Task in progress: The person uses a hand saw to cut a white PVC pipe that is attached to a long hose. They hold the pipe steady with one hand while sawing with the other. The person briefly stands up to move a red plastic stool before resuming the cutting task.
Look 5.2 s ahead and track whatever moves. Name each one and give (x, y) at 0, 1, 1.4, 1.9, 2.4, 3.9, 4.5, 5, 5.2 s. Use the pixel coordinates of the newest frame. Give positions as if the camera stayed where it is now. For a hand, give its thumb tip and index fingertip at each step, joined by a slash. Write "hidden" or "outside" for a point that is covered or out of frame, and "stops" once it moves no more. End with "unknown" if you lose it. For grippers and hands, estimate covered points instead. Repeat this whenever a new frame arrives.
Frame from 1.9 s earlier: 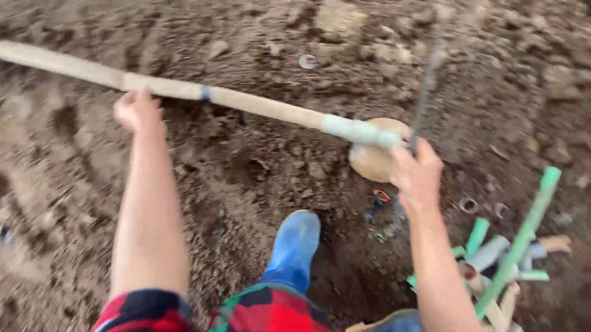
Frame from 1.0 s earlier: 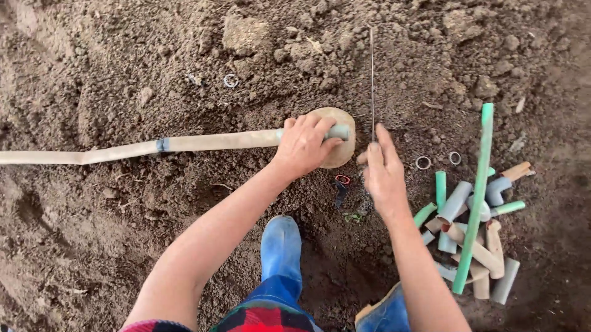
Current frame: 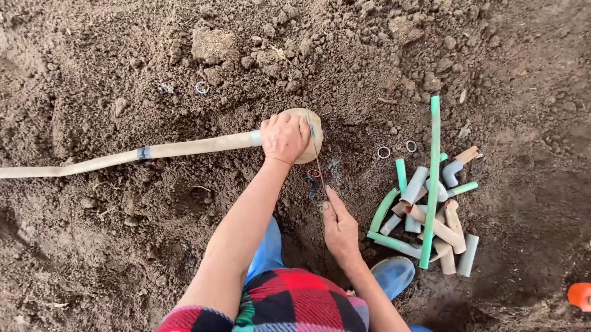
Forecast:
thin hand saw: (319, 164) (317, 159) (311, 128) (319, 168) (320, 169) (315, 127) (316, 155) (322, 165) (320, 165)
right hand: (328, 203)/(328, 186) (323, 197)/(325, 179) (318, 175)/(321, 159) (327, 209)/(327, 192) (326, 207)/(328, 188) (319, 175)/(322, 158) (321, 201)/(324, 184) (327, 206)/(331, 186) (329, 206)/(330, 188)

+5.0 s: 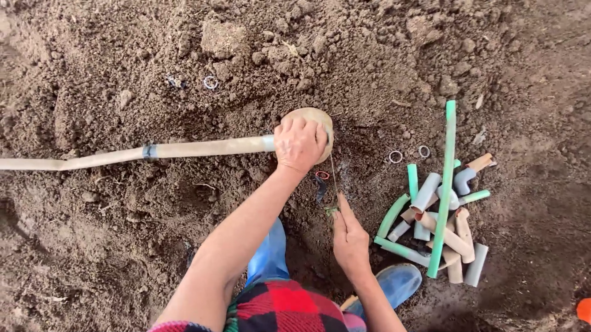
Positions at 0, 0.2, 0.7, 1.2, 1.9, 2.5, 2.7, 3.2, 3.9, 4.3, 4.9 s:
long beige hose with pale PVC pipe end: (150, 151) (149, 151) (150, 150) (150, 148) (148, 150) (149, 148) (149, 148) (147, 149) (142, 168) (92, 234) (139, 168)
thin hand saw: (332, 170) (330, 170) (331, 149) (331, 160) (326, 132) (329, 169) (330, 158) (329, 167) (336, 183) (346, 210) (332, 185)
left hand: (320, 125)/(310, 131) (318, 125)/(310, 132) (319, 126)/(310, 132) (318, 125)/(310, 132) (319, 124)/(310, 130) (316, 122)/(308, 128) (316, 123)/(308, 128) (317, 123)/(309, 126) (308, 149)/(297, 139) (208, 211)/(195, 199) (310, 156)/(305, 148)
right hand: (336, 213)/(340, 192) (338, 213)/(339, 194) (335, 193)/(336, 176) (335, 202)/(337, 184) (332, 180)/(335, 162) (334, 215)/(337, 195) (337, 204)/(339, 186) (332, 207)/(337, 189) (347, 223)/(344, 206) (350, 249)/(348, 226) (342, 237)/(342, 218)

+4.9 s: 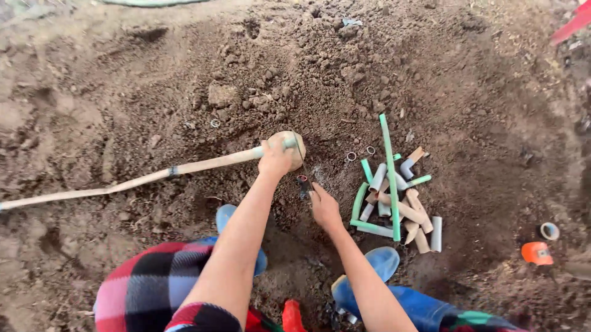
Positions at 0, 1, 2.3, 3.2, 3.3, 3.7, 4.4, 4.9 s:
thin hand saw: (302, 160) (297, 135) (296, 132) (298, 143) (298, 142) (300, 151) stops
left hand: (289, 154)/(285, 149) (294, 140)/(288, 138) stops
right hand: (313, 191)/(314, 184) (305, 164)/(307, 158) (304, 159)/(306, 154) (308, 170)/(308, 163) (307, 169)/(308, 163) (308, 174)/(310, 168) stops

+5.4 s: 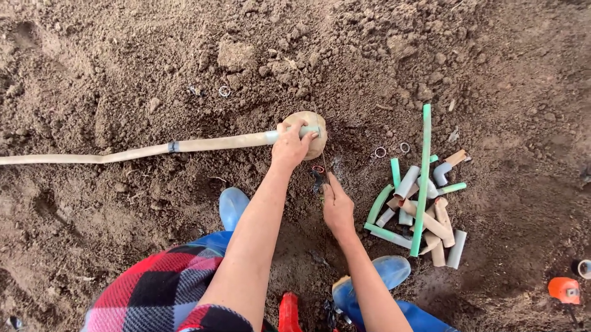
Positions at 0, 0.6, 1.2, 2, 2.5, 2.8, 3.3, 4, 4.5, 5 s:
thin hand saw: (321, 150) (322, 152) (322, 158) (320, 138) (322, 153) (320, 147) (319, 139) (320, 142) (319, 133) (318, 130)
right hand: (328, 187)/(329, 173) (329, 186)/(329, 173) (327, 189)/(330, 176) (326, 178)/(328, 165) (333, 188)/(335, 175) (328, 184)/(329, 170) (326, 177)/(327, 163) (325, 184)/(327, 168) (325, 176)/(327, 161) (323, 173)/(327, 159)

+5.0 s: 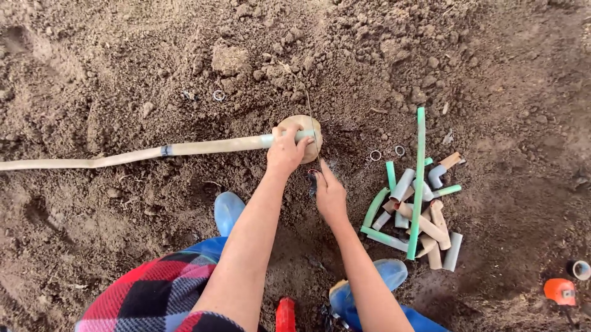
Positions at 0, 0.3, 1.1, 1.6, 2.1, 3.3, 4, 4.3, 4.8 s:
thin hand saw: (313, 133) (317, 153) (314, 139) (315, 143) (321, 166) (313, 124) (313, 130) (318, 156) (314, 129)
right hand: (319, 175)/(322, 161) (321, 188)/(323, 174) (320, 181)/(323, 166) (321, 183)/(324, 167) (326, 197)/(329, 182) (319, 159)/(320, 147) (321, 167)/(323, 154) (324, 191)/(325, 176) (320, 167)/(322, 154)

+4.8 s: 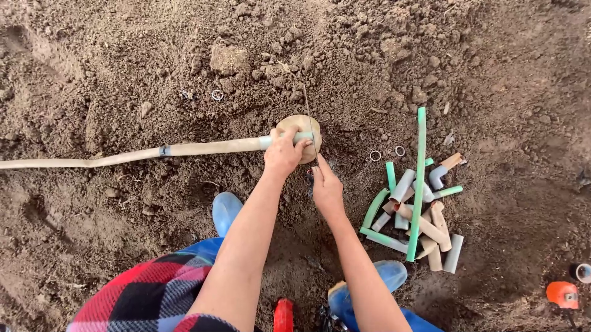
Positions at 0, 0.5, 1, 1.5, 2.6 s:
thin hand saw: (311, 129) (313, 136) (317, 173) (317, 169) (316, 166)
right hand: (317, 167)/(319, 154) (319, 173)/(321, 161) (323, 205)/(324, 188) (322, 199)/(323, 185) (325, 197)/(326, 180)

